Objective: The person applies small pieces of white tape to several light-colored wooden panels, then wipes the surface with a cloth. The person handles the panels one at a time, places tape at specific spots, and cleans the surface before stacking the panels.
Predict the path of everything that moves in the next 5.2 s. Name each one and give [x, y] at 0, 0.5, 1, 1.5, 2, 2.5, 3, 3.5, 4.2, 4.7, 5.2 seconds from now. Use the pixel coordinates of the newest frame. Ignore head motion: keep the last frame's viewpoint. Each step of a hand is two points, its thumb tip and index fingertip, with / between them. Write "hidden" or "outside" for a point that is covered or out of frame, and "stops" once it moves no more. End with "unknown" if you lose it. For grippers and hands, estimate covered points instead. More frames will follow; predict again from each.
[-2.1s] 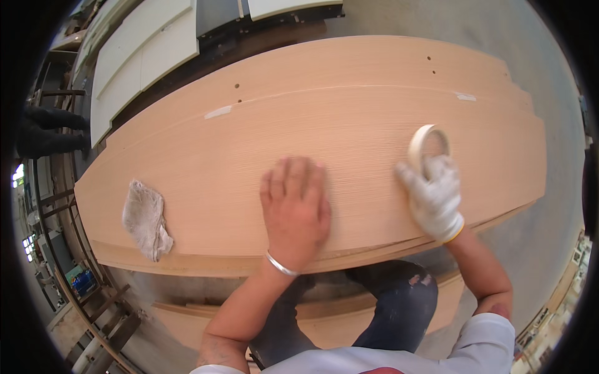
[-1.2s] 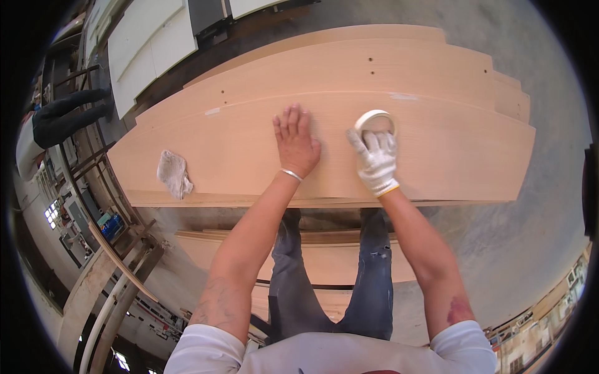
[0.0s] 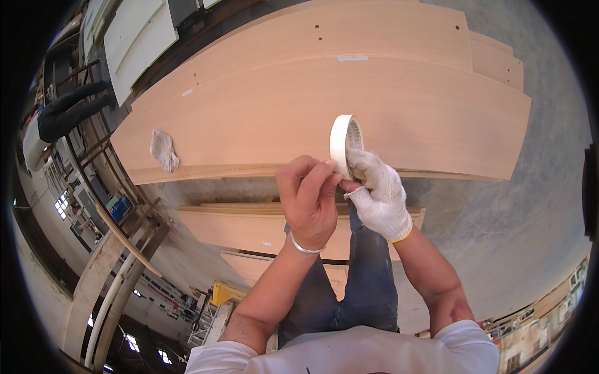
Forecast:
roll of white masking tape: [346, 146] [343, 141] [349, 139] [334, 136] [331, 138] [324, 153] [324, 143] [322, 141] [330, 143] stops
small piece of white tape: hidden hidden hidden hidden hidden hidden hidden [276, 104] [248, 65] [251, 67] [253, 67]
left hand: [337, 173]/[331, 163] [334, 169]/[330, 162] [328, 156]/[328, 152] [336, 157]/[328, 156] [319, 161]/[320, 152] [321, 165]/[321, 159] [319, 158]/[315, 156] [293, 110]/[294, 113] [255, 70]/[255, 71] stops
right hand: [347, 182]/[345, 154] [343, 180]/[340, 152] [345, 173]/[346, 147] [338, 150]/[343, 135] [329, 158]/[342, 135] [332, 156]/[339, 137] [328, 157]/[336, 125] [332, 142]/[338, 119] [341, 143]/[347, 119] stops

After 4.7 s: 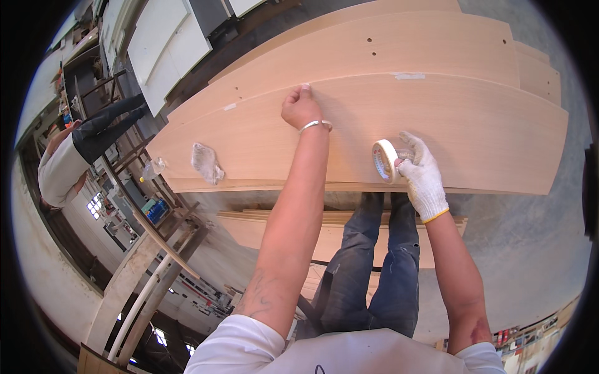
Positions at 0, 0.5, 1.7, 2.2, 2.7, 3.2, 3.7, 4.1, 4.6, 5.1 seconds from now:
roll of white masking tape: [386, 161] [385, 161] [445, 153] [438, 151] [426, 149] [495, 171] [501, 164] [498, 162] [495, 162] [493, 159]
left hand: [305, 86]/[305, 87] [305, 85]/[303, 87] [307, 87]/[298, 99] [312, 85]/[294, 98] [272, 92]/[278, 97] [474, 175]/[472, 155] [496, 176]/[504, 161] [492, 176]/[503, 169] [486, 174]/[491, 171] [481, 171]/[484, 170]
right hand: [398, 161]/[402, 135] [400, 164]/[402, 137] [465, 127]/[451, 132] [458, 125]/[444, 130] [440, 127]/[428, 128] [505, 173]/[492, 160] [499, 186]/[495, 156] [490, 185]/[493, 156] [482, 184]/[493, 156] [481, 184]/[491, 154]

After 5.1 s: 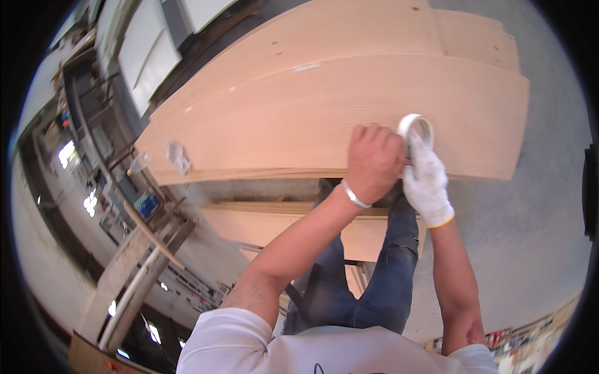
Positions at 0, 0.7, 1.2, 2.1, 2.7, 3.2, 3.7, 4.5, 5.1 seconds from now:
roll of white masking tape: [416, 136] [398, 144] [404, 145] [468, 127] stops
small piece of white tape: hidden hidden hidden [406, 65] [391, 62] stops
left hand: [400, 149]/[399, 147] [388, 149]/[384, 146] [394, 148]/[393, 147] [416, 64]/[411, 66] [399, 58]/[396, 62] [400, 58]/[396, 63] [401, 57]/[396, 63] [400, 57]/[396, 62] [396, 56]/[384, 63]
right hand: [409, 164]/[413, 130] [403, 163]/[402, 131] [403, 151]/[401, 141] [485, 106]/[477, 111] stops

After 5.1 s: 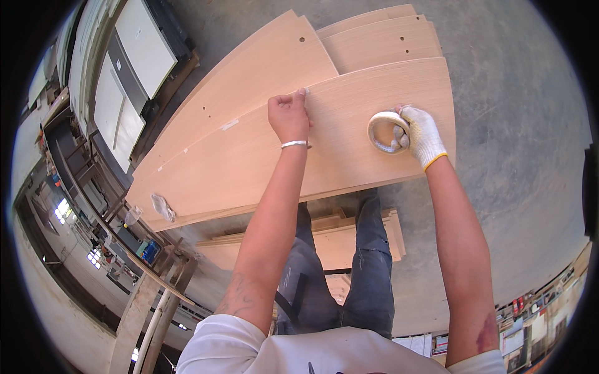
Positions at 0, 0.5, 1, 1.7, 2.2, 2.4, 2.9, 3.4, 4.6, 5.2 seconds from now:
roll of white masking tape: [388, 132] [391, 132] [396, 128] [405, 127] [413, 123] [414, 121] [423, 115] [267, 158] [242, 180] [231, 178]
small piece of white tape: [305, 91] [317, 87] [303, 84] stops
left hand: [302, 90]/[293, 100] [314, 86]/[291, 97] [305, 87]/[290, 99] [313, 83]/[296, 91] [322, 83]/[297, 87] [325, 80]/[298, 82] [294, 143]/[288, 135] [229, 225]/[222, 221] [194, 186]/[179, 180] [189, 194]/[178, 184]
right hand: [401, 105]/[394, 111] [402, 104]/[397, 111] [407, 100]/[403, 107] [416, 98]/[410, 104] [421, 95]/[417, 100] [422, 94]/[418, 99] [431, 90]/[426, 96] [258, 135]/[256, 144] [236, 161]/[235, 164] [224, 159]/[223, 164]

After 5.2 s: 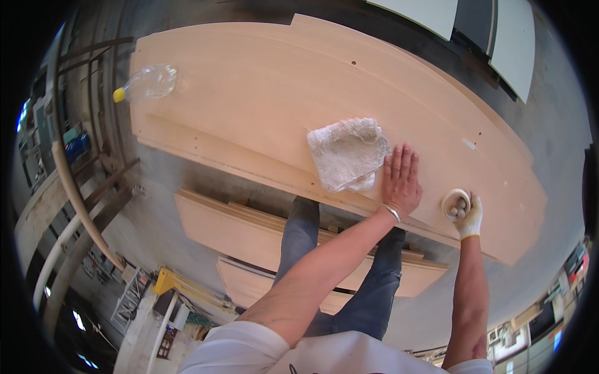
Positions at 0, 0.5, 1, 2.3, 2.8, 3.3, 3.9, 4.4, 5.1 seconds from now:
roll of white masking tape: [456, 205] [439, 199] [436, 194] [395, 158] [390, 166] [394, 171] [392, 167] [390, 162] [415, 157]
crumpled off-white cloth: [347, 153] [349, 154] [354, 163] [360, 167] stops
left hand: [418, 184]/[417, 157] [336, 155]/[341, 123] [358, 168]/[367, 138] [381, 173]/[385, 168] [377, 177]/[384, 177] [384, 186]/[394, 171] [383, 180]/[388, 173] [386, 167]/[384, 165] [365, 75]/[362, 74]
right hand: [475, 193]/[468, 194] [459, 179]/[455, 181] [459, 177]/[451, 180] [387, 183]/[404, 148] [386, 181]/[398, 142] [394, 178]/[405, 149] [395, 174]/[401, 145] [394, 167]/[400, 137] [440, 150]/[426, 132]

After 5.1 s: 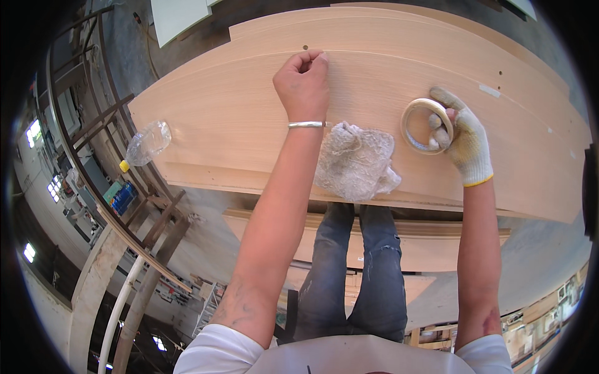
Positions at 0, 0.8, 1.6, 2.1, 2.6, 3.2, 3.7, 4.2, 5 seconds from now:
left hand: [326, 55]/[323, 54] [325, 55]/[322, 56] [319, 54]/[316, 56] [317, 55]/[311, 60] [318, 54]/[314, 61] [318, 55]/[310, 62] [309, 58]/[298, 55] [323, 56]/[325, 47] [293, 52]/[292, 42]
right hand: [454, 109]/[432, 91] [444, 107]/[425, 95] [441, 108]/[420, 96] [440, 105]/[421, 95] [440, 106]/[421, 96] [441, 107]/[421, 96] [443, 107]/[422, 95] [449, 107]/[427, 92] [453, 103]/[432, 92]

